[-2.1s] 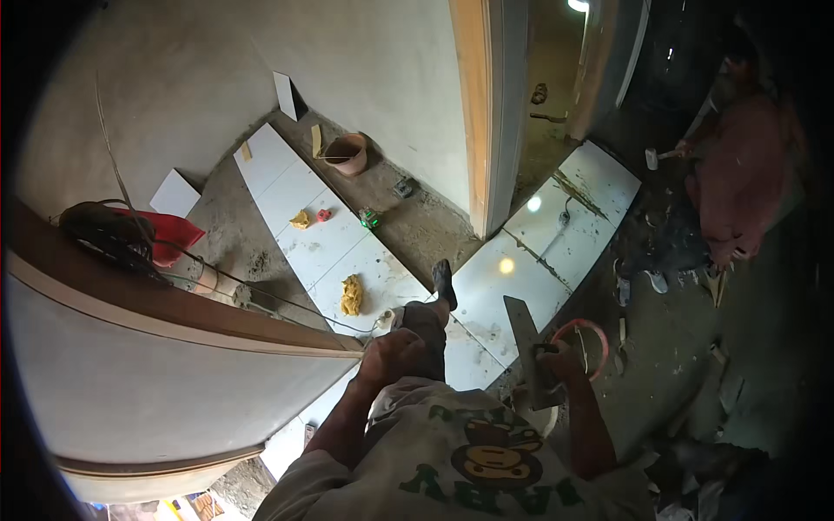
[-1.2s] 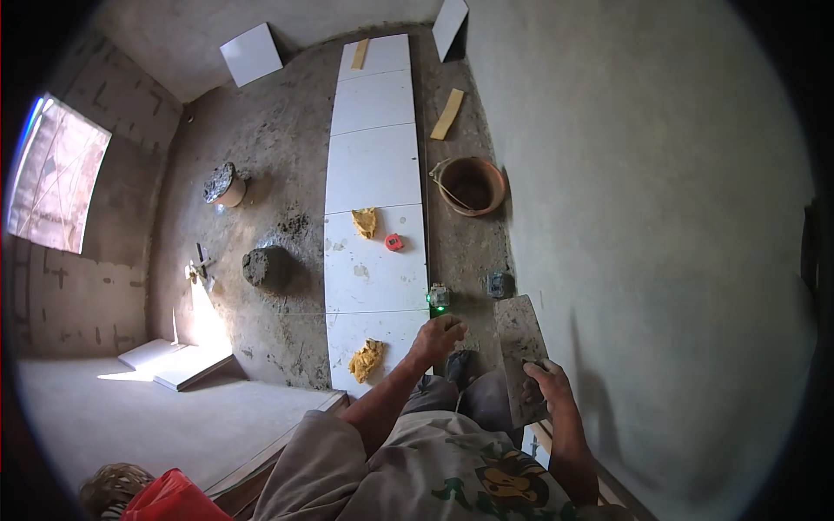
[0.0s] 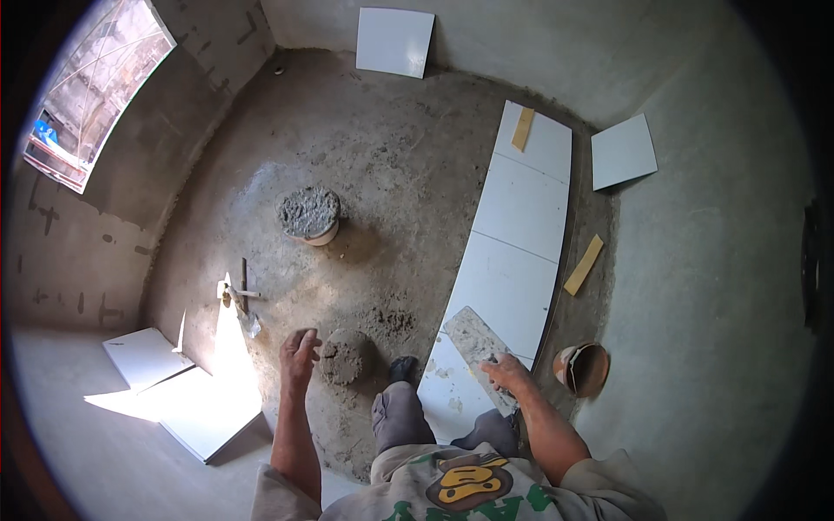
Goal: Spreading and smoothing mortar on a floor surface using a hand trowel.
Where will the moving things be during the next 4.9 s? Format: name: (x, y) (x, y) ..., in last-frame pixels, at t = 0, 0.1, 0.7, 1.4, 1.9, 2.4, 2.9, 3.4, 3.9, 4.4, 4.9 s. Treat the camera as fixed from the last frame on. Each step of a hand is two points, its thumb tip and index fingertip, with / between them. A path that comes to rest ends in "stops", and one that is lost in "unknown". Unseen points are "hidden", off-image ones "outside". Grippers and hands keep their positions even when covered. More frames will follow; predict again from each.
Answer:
rectangular metal hand trowel: (483, 357) (477, 334) (477, 256) (470, 237) (440, 258) (383, 346) (318, 392) (276, 380) (266, 361) (304, 341) (308, 350)
bucket full of mortar: (310, 216) (310, 216) (310, 216) (310, 216) (312, 220) (323, 214) (345, 197) (348, 185) (360, 197) stops
left hand: (312, 332)/(316, 334) (275, 320)/(279, 324) (272, 228)/(274, 239) (283, 218)/(270, 215) (307, 218)/(305, 229) (315, 207)/(309, 210) (338, 186)/(331, 189) (345, 179)/(340, 181) (327, 283)/(329, 280) (352, 283)/(352, 279) (365, 318)/(369, 314)
right hand: (482, 365)/(487, 364) (470, 343)/(479, 342) (458, 255)/(466, 272) (463, 246)/(470, 250) (425, 265)/(438, 274) (363, 342)/(366, 350) (303, 383)/(302, 389) (265, 359)/(264, 373) (269, 357)/(260, 354) (312, 341)/(304, 335) (322, 351)/(312, 345)

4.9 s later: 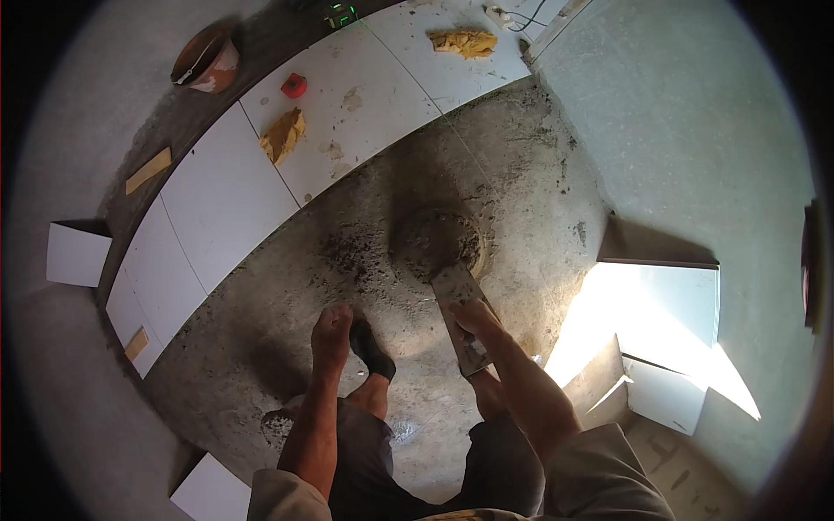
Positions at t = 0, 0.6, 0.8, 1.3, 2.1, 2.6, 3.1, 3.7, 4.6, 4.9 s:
rectangular metal hand trowel: (467, 318) (488, 251) (473, 238) (514, 227) (484, 217) (441, 173) (473, 254) (422, 208) (364, 252) (367, 244)
left hand: (347, 311)/(343, 307) (379, 218)/(374, 213) (383, 214)/(380, 208) (349, 231)/(345, 227) (339, 250)/(333, 249) (352, 241)/(341, 234) (314, 290)/(300, 281) (318, 276)/(309, 268) (321, 241)/(322, 234) (299, 261)/(300, 257)
right hand: (450, 302)/(457, 321) (480, 278)/(491, 268) (461, 263)/(473, 253) (512, 256)/(522, 247) (494, 241)/(502, 232) (439, 193)/(447, 180) (483, 271)/(488, 258) (432, 231)/(445, 221) (351, 274)/(368, 270) (351, 266)/(370, 259)

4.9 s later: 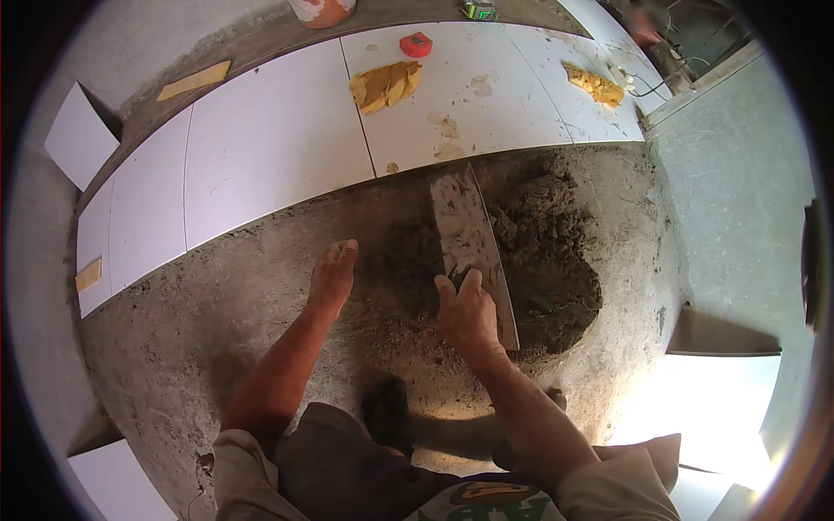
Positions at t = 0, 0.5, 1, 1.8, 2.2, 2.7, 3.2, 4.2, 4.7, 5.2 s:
rectangular metal hand trowel: (472, 258) (563, 267) (581, 335) (549, 274) (478, 259) (533, 281) (500, 301) (569, 226) (583, 215) (576, 227)
left hand: (351, 249)/(351, 247) (375, 249)/(372, 248) (433, 298)/(422, 292) (410, 292)/(400, 298) (395, 265)/(389, 271) (378, 263)/(373, 265) (383, 255)/(374, 254) (372, 255)/(369, 257) (390, 266)/(384, 268) (395, 266)/(389, 268)
right hand: (437, 282)/(464, 283) (549, 283)/(558, 291) (576, 353)/(569, 357) (550, 313)/(561, 299) (476, 286)/(493, 281) (528, 310)/(540, 304) (489, 335)/(505, 325) (575, 225)/(587, 232) (589, 210)/(600, 219) (586, 231)/(597, 233)

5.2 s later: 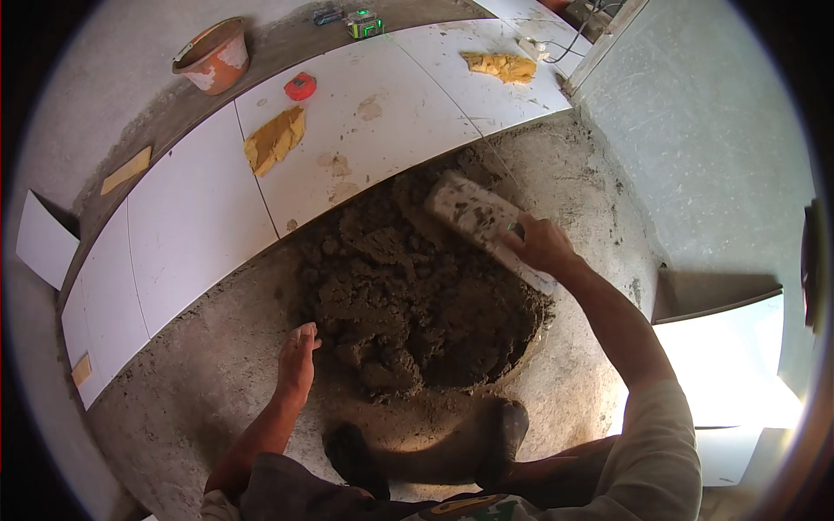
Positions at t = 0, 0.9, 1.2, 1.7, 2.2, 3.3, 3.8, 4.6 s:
rectangular metal hand trowel: (495, 231) (513, 205) (467, 230) (389, 285) (462, 234) (529, 348) (477, 351) (563, 247)
left hand: (308, 326)/(313, 324) (295, 331)/(301, 329) (291, 333)/(300, 333) (301, 326)/(311, 325) (295, 326)/(304, 322) (295, 350)/(299, 345) (278, 388)/(281, 378) (270, 387)/(273, 382)
right hand: (506, 233)/(522, 229) (512, 188)/(526, 195) (467, 214)/(481, 236) (386, 276)/(411, 281) (453, 233)/(482, 231) (526, 352)/(529, 363) (465, 364)/(471, 362) (534, 262)/(548, 252)

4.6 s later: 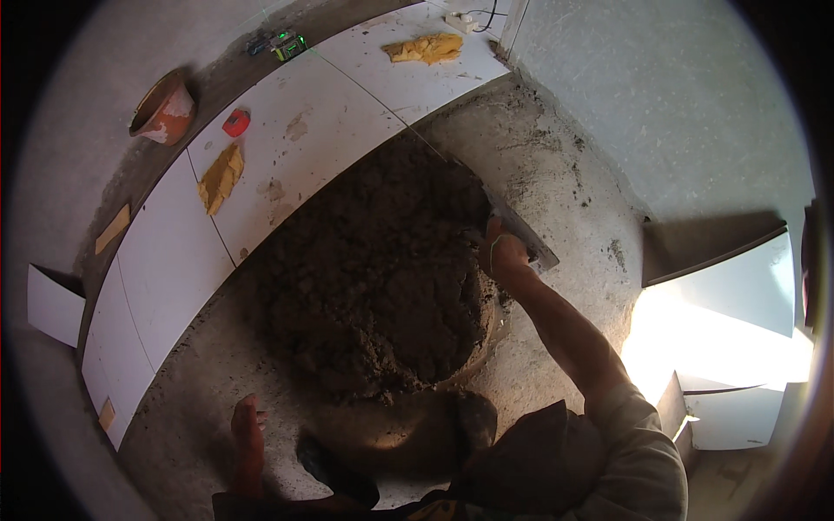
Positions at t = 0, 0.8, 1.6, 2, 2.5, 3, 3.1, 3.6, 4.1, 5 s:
rectangular metal hand trowel: (511, 221) (524, 190) (505, 200) (500, 194) (519, 240) (455, 325) (421, 342) (466, 330) (540, 265) (533, 265)
left hand: (247, 402)/(253, 398) (262, 397)/(266, 394) (267, 392)/(271, 388) (264, 395)/(271, 395) (264, 394)/(271, 393) (260, 395)/(266, 391) (256, 397)/(263, 392) (257, 383)/(264, 377) (262, 380)/(269, 376) (267, 372)/(273, 366)
right hand: (481, 243)/(496, 230) (504, 214)/(518, 208) (496, 205)/(504, 206) (480, 205)/(492, 204) (515, 259)/(525, 261) (438, 349)/(454, 340) (413, 363)/(431, 351) (473, 350)/(478, 352) (518, 292)/(528, 279) (519, 298)/(533, 286)

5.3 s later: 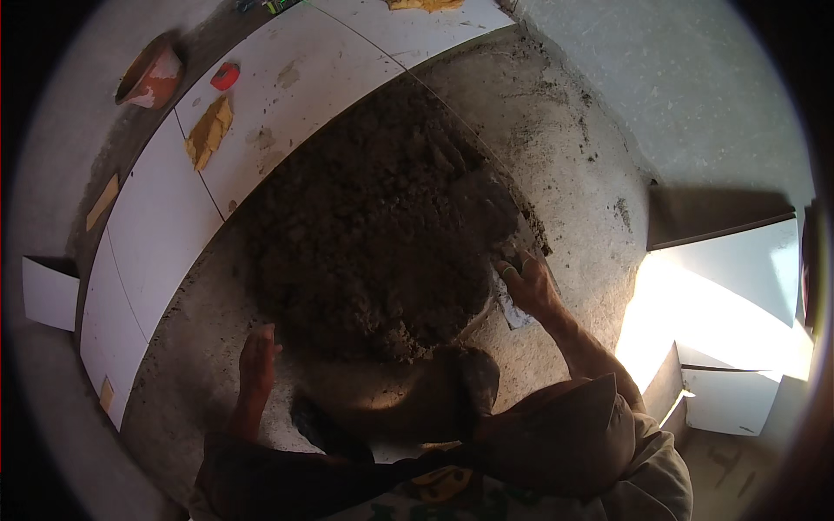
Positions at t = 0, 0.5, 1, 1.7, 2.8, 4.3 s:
rectangular metal hand trowel: (508, 247) (426, 298) (383, 287) (308, 243) (280, 269) (285, 257)
left hand: (261, 332)/(267, 326) (267, 344)/(272, 339) (283, 329)/(278, 317) (220, 291)/(223, 283) (234, 280)/(232, 264) (244, 282)/(244, 270)
right hand: (502, 264)/(509, 245) (412, 319)/(422, 302) (375, 323)/(378, 309) (288, 283)/(305, 270) (266, 266)/(283, 269) (283, 264)/(298, 265)

